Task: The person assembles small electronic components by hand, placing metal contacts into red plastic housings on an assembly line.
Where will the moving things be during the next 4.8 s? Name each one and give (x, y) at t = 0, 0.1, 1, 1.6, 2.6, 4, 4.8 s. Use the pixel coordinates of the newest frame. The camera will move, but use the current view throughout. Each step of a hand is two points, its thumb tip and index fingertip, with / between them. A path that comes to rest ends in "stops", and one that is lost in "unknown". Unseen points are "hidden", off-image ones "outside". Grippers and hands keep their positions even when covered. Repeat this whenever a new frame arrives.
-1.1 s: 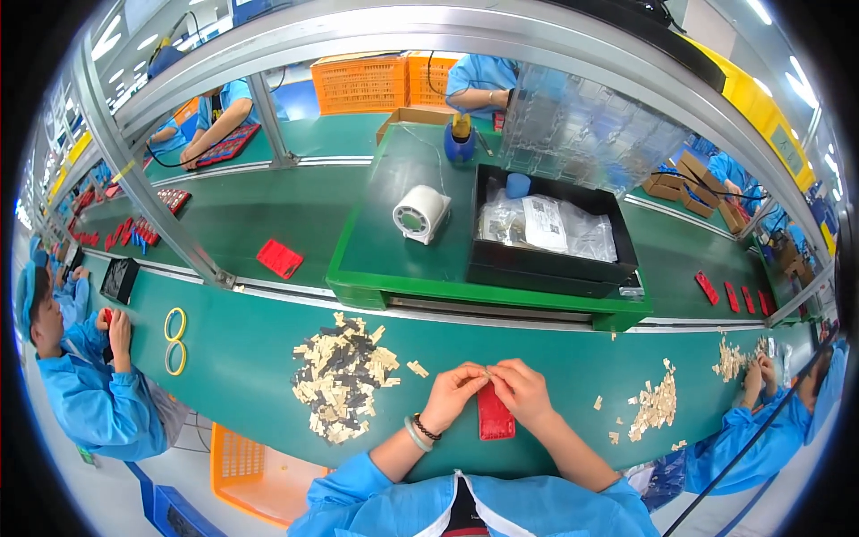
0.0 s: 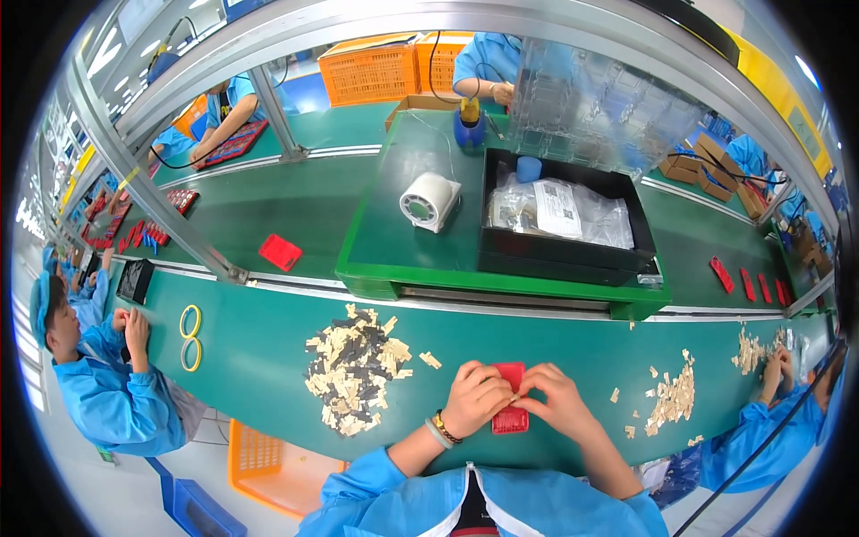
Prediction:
small dark contact strip: (514, 397) (514, 396) hidden hidden (503, 366) hidden hidden
left hand: (511, 397)/(511, 390) (508, 396)/(509, 390) (484, 374)/(494, 353) (482, 368)/(484, 337) (509, 405)/(507, 383) (518, 387)/(514, 362) (547, 355)/(568, 322)
right hand: (524, 399)/(533, 387) (515, 403)/(524, 392) (508, 375)/(516, 367) (517, 361)/(522, 358) (509, 364)/(514, 364) (486, 500)/(478, 506) outside

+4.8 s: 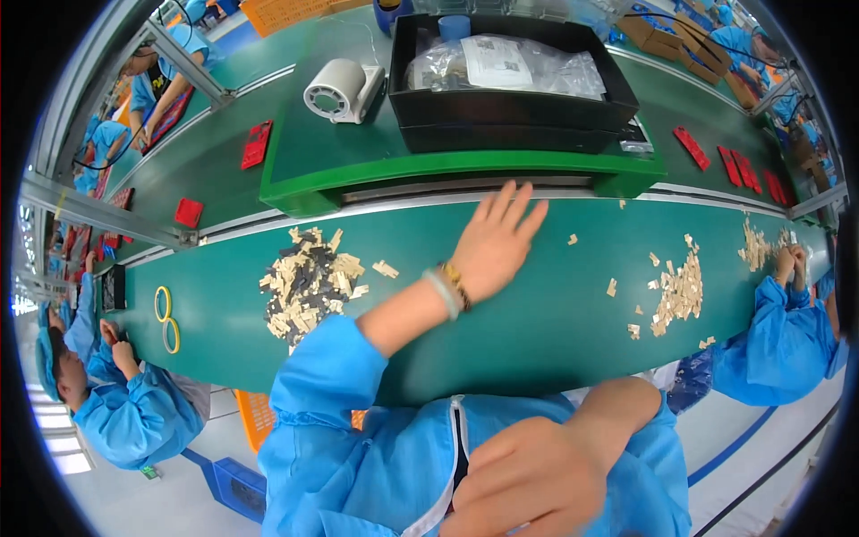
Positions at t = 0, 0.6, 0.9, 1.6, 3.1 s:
left hand: (523, 246)/(542, 204) (335, 248)/(332, 226) (329, 263)/(331, 251) (328, 242)/(328, 230) (435, 277)/(440, 269)
right hand: outside (500, 298)/(497, 269) (597, 260)/(621, 231) outside/(324, 518) (710, 176)/(712, 170)

